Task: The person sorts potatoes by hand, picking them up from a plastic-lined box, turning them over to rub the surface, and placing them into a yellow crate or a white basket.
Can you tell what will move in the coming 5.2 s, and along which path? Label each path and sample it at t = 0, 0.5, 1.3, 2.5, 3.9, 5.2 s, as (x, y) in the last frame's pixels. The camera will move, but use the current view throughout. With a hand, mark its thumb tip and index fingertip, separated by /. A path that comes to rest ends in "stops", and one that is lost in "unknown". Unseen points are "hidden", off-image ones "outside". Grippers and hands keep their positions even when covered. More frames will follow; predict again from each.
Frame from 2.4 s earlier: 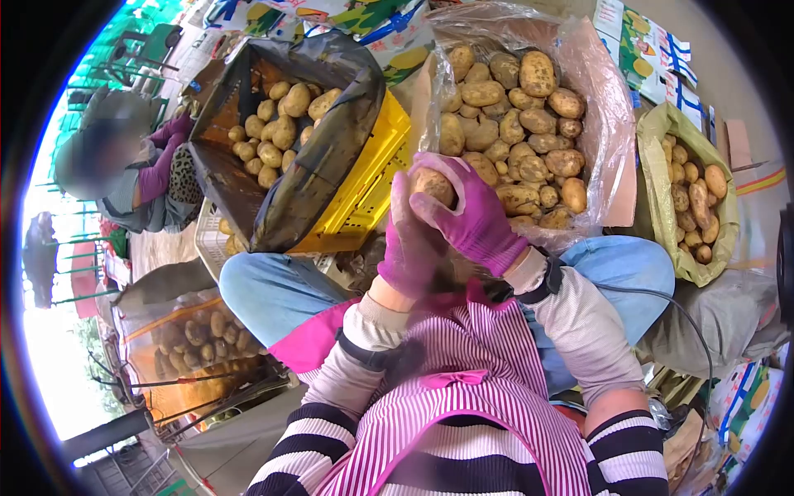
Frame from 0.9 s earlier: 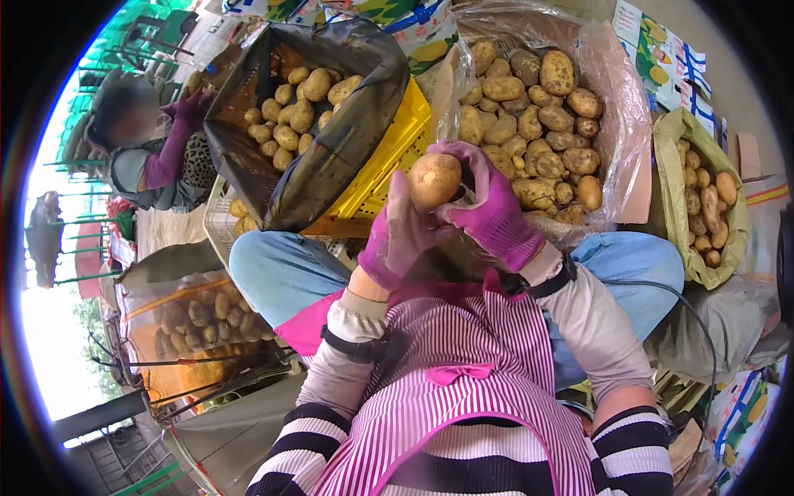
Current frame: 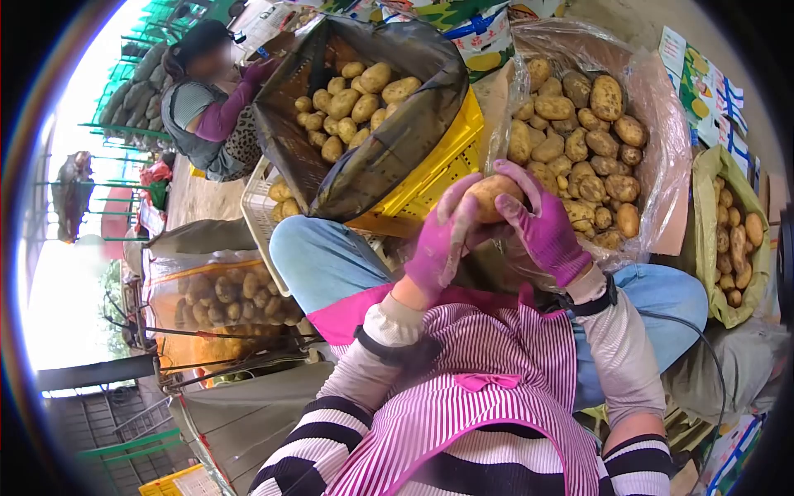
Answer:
large oblong potato: hidden hidden hidden (592, 119) (452, 187) (454, 206)
left hand: (470, 196)/(475, 168) (508, 177)/(516, 150) (568, 185)/(566, 179) (606, 127)/(599, 117) (467, 200)/(423, 157) (428, 199)/(433, 176)
right hand: (499, 195)/(497, 170) (498, 231)/(499, 205) (640, 158)/(653, 131) (593, 255)/(625, 212) (467, 204)/(473, 174) (451, 238)/(466, 175)

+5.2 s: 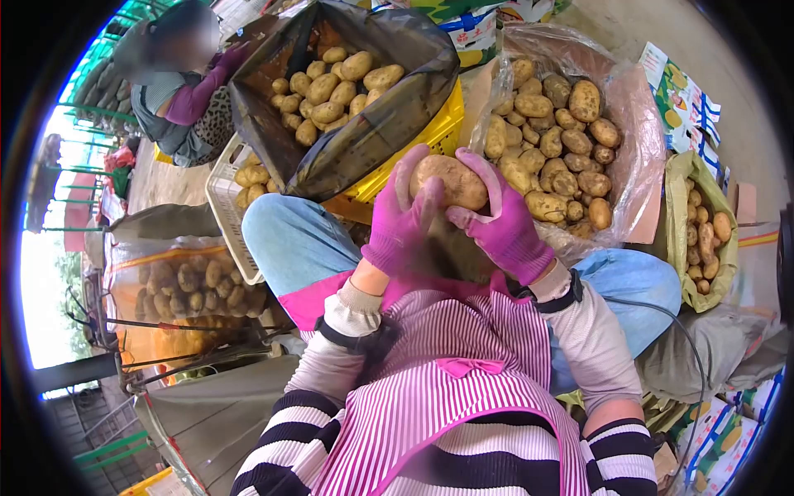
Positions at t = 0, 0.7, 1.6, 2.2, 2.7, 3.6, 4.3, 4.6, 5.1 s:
large oblong potato: (449, 184) (441, 181) (418, 225) (437, 231) (441, 220) (298, 60) hidden hidden hidden
round blotchy potato: hidden hidden hidden hidden hidden hidden (562, 168) (560, 159) (481, 167)
left hand: (426, 174)/(427, 154) (412, 174)/(423, 160) (381, 190)/(440, 193) (413, 194)/(466, 206) (402, 184)/(466, 191) (280, 65)/(321, 58) (572, 197)/(565, 170) (566, 160)/(555, 156) (451, 148)/(467, 150)
right hand: (446, 214)/(462, 154) (439, 216)/(465, 152) (435, 185)/(427, 159) (433, 202)/(433, 147) (485, 155)/(474, 128) (537, 146)/(519, 139) (573, 165)/(585, 139) (586, 140)/(586, 126) (510, 165)/(490, 141)

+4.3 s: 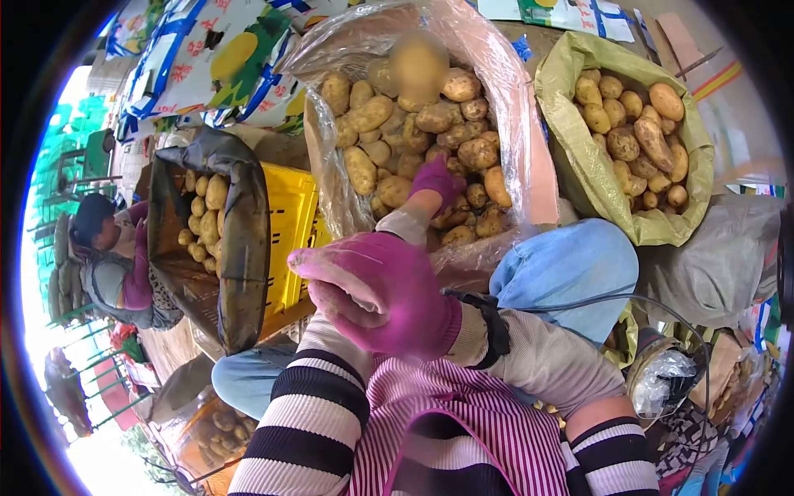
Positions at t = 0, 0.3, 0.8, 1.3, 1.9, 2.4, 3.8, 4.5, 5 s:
round blotchy potato: (438, 157) (414, 166) (282, 321) (289, 323) (305, 326) (285, 343) hidden hidden hidden
left hand: (465, 182)/(444, 155) (416, 168)/(412, 161) (248, 331)/(276, 293) (254, 321)/(279, 287) (280, 341)/(297, 299) (297, 362)/(262, 328) (486, 201)/(477, 188) (489, 151)/(474, 148) (476, 49)/(517, 72)
right hand: (321, 295)/(307, 261) (318, 250)/(306, 232) (279, 333)/(276, 285) (310, 339)/(278, 297) (294, 310)/(298, 295) (296, 330)/(286, 304) (334, 307)/(323, 256) (388, 261)/(392, 199) (438, 372)/(471, 332)

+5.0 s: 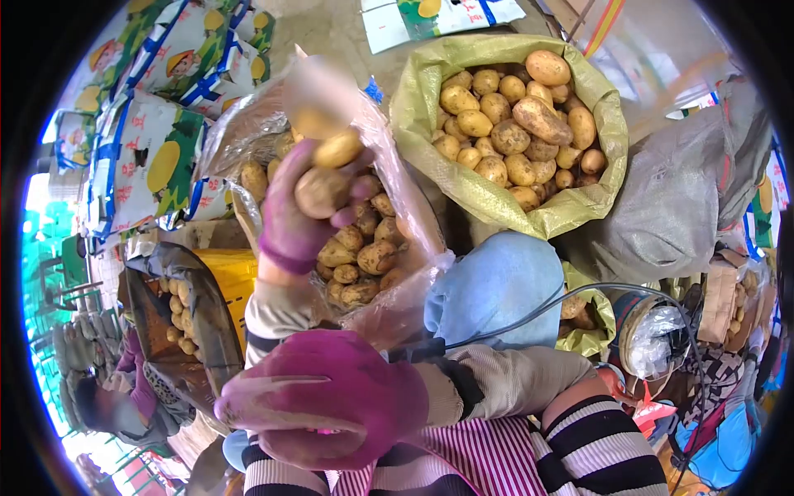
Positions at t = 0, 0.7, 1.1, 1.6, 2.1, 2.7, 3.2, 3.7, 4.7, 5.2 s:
potato with a flat grey patch: (321, 192) (493, 107) (493, 107) (493, 107) (493, 107) hidden hidden hidden hidden hidden
small yellow potato: (337, 149) (457, 98) (457, 98) hidden hidden hidden hidden hidden hidden hidden
dark brown potato: hidden hidden hidden (314, 188) (246, 376) (251, 390) (252, 392) (373, 381) (576, 321) (585, 347)
left hand: (298, 138)/(352, 131) (420, 40)/(418, 39) (277, 134)/(279, 130) (307, 181)/(314, 168) (232, 404)/(241, 360) (242, 400)/(244, 384) (236, 400)/(243, 376) (257, 390)/(269, 365) (247, 402)/(267, 379) (258, 393)/(278, 369)
right hand: (267, 424)/(244, 403) (300, 439)/(286, 438) (301, 454)/(263, 437) (248, 374)/(223, 351) (252, 398)/(242, 349) (260, 413)/(241, 378) (260, 416)/(236, 385) (260, 410)/(245, 393) (553, 348)/(556, 336) (622, 390)/(616, 390)

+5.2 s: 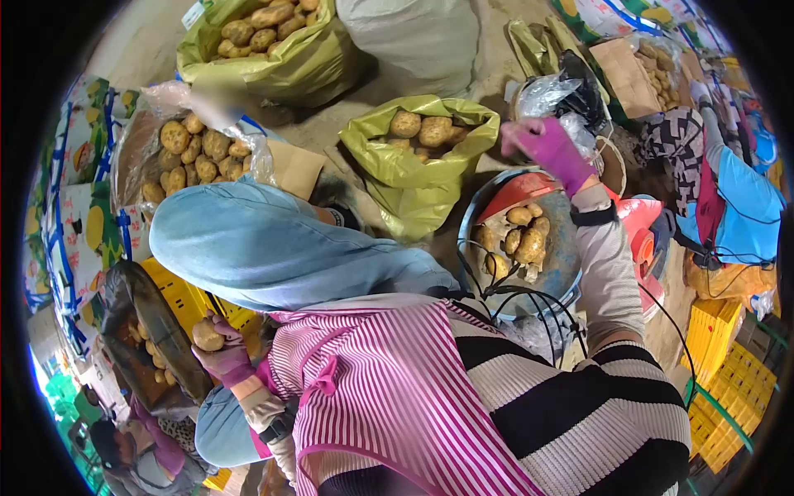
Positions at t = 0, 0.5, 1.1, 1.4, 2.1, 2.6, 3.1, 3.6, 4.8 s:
oval golden potato: (208, 334) (204, 327) (189, 372) (202, 398) (215, 376) (218, 365) (210, 356) (198, 396) hidden
left hand: (191, 342)/(202, 315) (192, 324)/(196, 306) (193, 402)/(177, 363) (197, 391)/(185, 370) (206, 386)/(202, 360) (206, 380)/(209, 341) (205, 363)/(215, 341) (200, 419)/(184, 383) (422, 402)/(433, 395)
right hand: (499, 133)/(504, 147) (467, 226)/(464, 214) (207, 364)/(167, 363) (221, 415)/(195, 412) (189, 367)/(186, 360) (216, 385)/(202, 367) (211, 389)/(180, 354) (197, 401)/(175, 383) (154, 334)/(154, 325)

